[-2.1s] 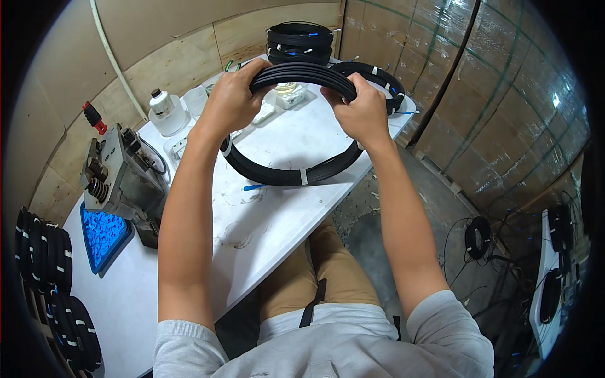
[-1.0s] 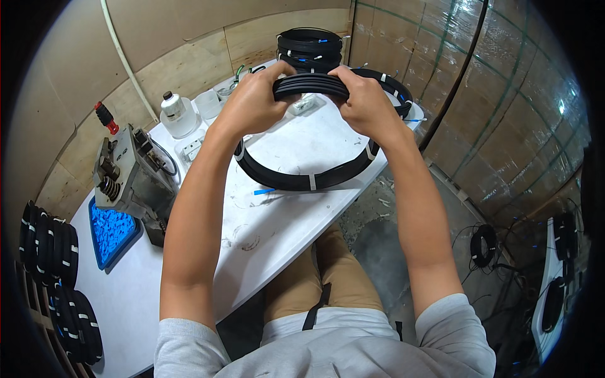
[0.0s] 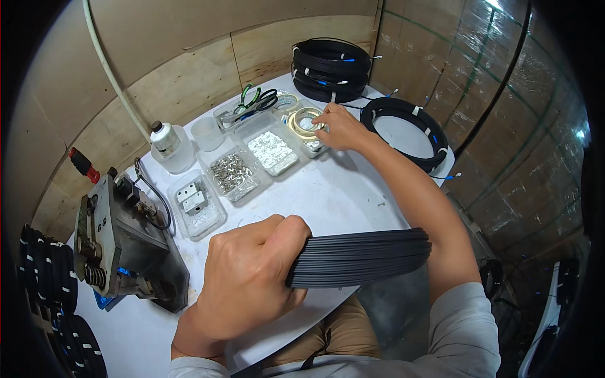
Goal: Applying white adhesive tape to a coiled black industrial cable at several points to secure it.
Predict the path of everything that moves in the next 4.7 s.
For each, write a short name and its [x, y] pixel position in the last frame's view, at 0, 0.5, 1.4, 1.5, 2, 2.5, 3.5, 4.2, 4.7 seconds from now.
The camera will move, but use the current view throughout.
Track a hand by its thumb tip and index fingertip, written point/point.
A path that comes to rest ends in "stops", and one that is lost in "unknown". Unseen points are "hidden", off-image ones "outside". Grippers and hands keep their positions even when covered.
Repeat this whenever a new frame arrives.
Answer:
black cable coil with white tape bands: [340, 260] [326, 236] [330, 244] [329, 246] [327, 240] [328, 241] [334, 252] [334, 246] [342, 252]
roll of white adhesive tape: [306, 120] [333, 86] [347, 132] [343, 132] [413, 101] [430, 200] [359, 267] [344, 235] [337, 188]
left hand: [295, 262]/[296, 249] [314, 189]/[301, 136] [326, 171]/[302, 157] [322, 172]/[305, 160] [321, 169]/[296, 139] [354, 205]/[303, 180] [361, 222]/[353, 169] [358, 215]/[345, 173] [353, 225]/[352, 182]
right hand: [320, 133]/[317, 125] [351, 119]/[349, 107] [379, 175]/[364, 160] [376, 173]/[362, 159] [410, 98]/[410, 96] [430, 152]/[428, 143] [373, 263]/[378, 238] [413, 214]/[414, 211] [338, 157]/[327, 149]

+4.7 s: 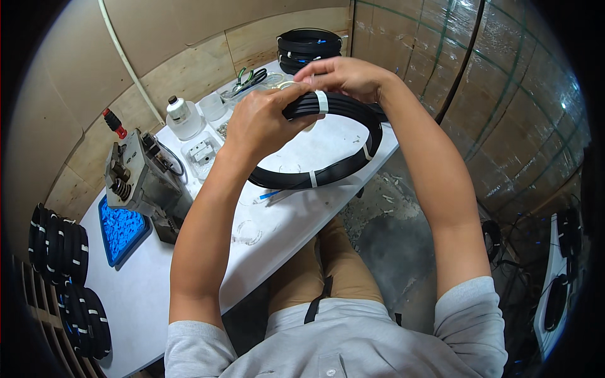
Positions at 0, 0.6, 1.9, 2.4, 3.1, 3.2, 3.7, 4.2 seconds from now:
black cable coil with white tape bands: [313, 141] [308, 138] [302, 136] [305, 137] [302, 134] [299, 135] [305, 134] [305, 132]
roll of white adhesive tape: [310, 115] [313, 58] [315, 144] [319, 145] [332, 150] [333, 125] [324, 78] [324, 77]
left hand: [317, 119]/[311, 91] [313, 109]/[298, 88] [290, 100]/[289, 87] [291, 104]/[294, 91] [293, 99]/[288, 90] [290, 97]/[285, 89] [294, 101]/[295, 85] [255, 118]/[251, 109]
right hand: [303, 84]/[298, 86] [306, 56]/[304, 38] [309, 108]/[303, 117] [316, 100]/[308, 119] [314, 127]/[326, 130] [316, 115]/[326, 106] [311, 93]/[311, 69] [303, 89]/[310, 69]

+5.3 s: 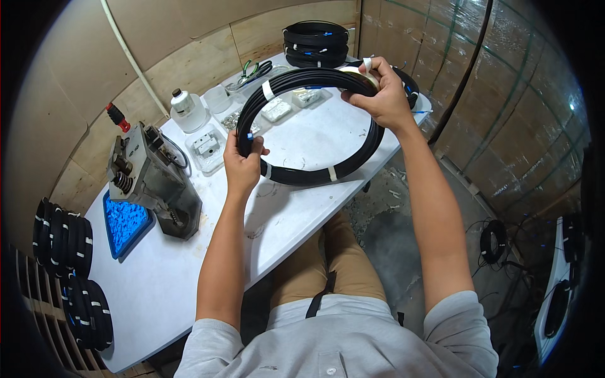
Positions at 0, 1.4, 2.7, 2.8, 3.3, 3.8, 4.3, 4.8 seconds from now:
black cable coil with white tape bands: [310, 127] [287, 127] [305, 130] [308, 130] [315, 129] stops
roll of white adhesive tape: [359, 79] hidden [301, 91] stops
left hand: [261, 138]/[253, 133] [239, 136]/[232, 132] [278, 99]/[263, 90] [283, 99]/[268, 90] [279, 105]/[262, 111] stops
right hand: [343, 97]/[359, 73] [327, 49]/[310, 55] [324, 95]/[321, 67] [320, 92]/[315, 72] [335, 88]/[333, 76] [336, 94]/[338, 77] [339, 90]/[345, 78] [338, 85]/[342, 74]

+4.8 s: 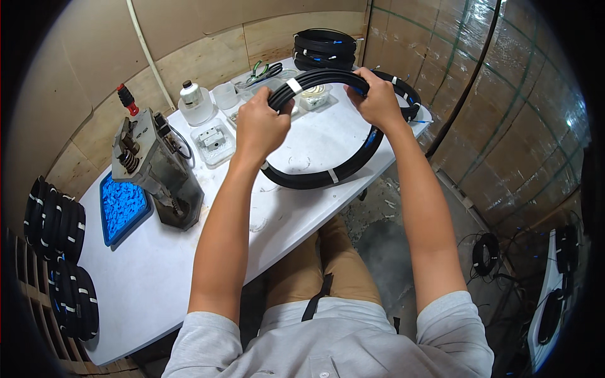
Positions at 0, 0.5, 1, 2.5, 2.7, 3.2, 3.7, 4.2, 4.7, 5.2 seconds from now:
black cable coil with white tape bands: [321, 129] [323, 125] [300, 133] [302, 139] [302, 138] [302, 137] [319, 129] [319, 101] [293, 113] [303, 122]
left hand: [290, 103]/[274, 105] [274, 123]/[266, 110] [254, 139]/[252, 145] [254, 143]/[254, 150] [255, 143]/[254, 149] [255, 143]/[253, 145] [261, 137]/[265, 137] [334, 114]/[321, 105] [229, 134]/[234, 127] [263, 143]/[259, 153]
right hand: [346, 89]/[351, 78] [355, 106]/[367, 80] [343, 137]/[343, 136] [351, 149]/[348, 144] [351, 149]/[348, 151] [354, 145]/[349, 139] [366, 152]/[367, 153] [300, 159]/[317, 143] [358, 132]/[360, 115] [349, 150]/[352, 137]

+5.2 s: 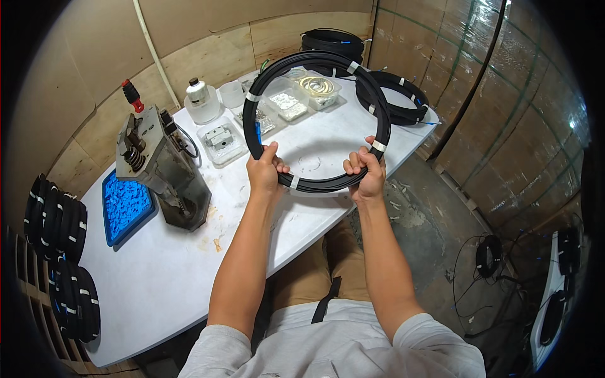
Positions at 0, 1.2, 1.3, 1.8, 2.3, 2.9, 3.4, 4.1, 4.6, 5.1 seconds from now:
black cable coil with white tape bands: [317, 122] [306, 147] stops
left hand: [275, 142]/[270, 152] [259, 144]/[254, 154] [260, 144]/[255, 154] [260, 144]/[255, 153] [265, 144]/[259, 148] [265, 143]/[260, 147] unknown
right hand: [362, 151]/[365, 138] [373, 141]/[352, 149] [373, 141]/[352, 149] [373, 141]/[351, 147] [341, 96]/[345, 72] [337, 96]/[336, 76] [346, 101]/[338, 75] [350, 107]/[342, 78] [362, 127]/[366, 115] [371, 150]/[357, 144]

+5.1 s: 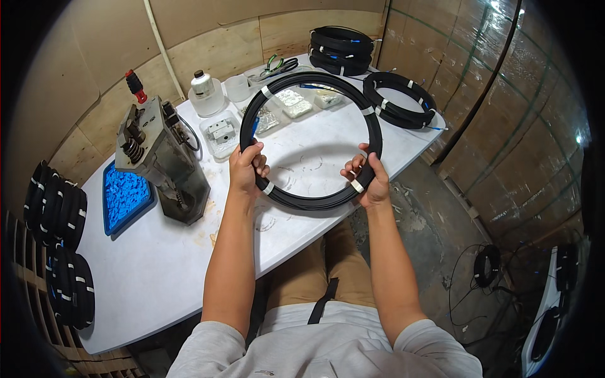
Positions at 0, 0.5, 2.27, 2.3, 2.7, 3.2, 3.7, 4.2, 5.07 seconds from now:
black cable coil with white tape bands: [311, 141] [316, 137] [336, 115] [337, 116] [327, 131] [333, 136] [349, 125] [327, 145] [320, 151]
left hand: [260, 143]/[257, 147] [259, 138]/[258, 144] [238, 100]/[260, 103] [240, 98]/[262, 102] [267, 95]/[259, 105] [277, 106]/[277, 106] [286, 133]/[289, 141] [268, 151]/[264, 162] [263, 149]/[258, 164]
right hand: [375, 152]/[361, 146] [388, 148]/[372, 149] [412, 136]/[403, 113] [409, 139]/[404, 113] [395, 150]/[395, 119] [397, 157]/[398, 124] [403, 160]/[412, 129] [405, 153]/[388, 140] [379, 150]/[374, 142]

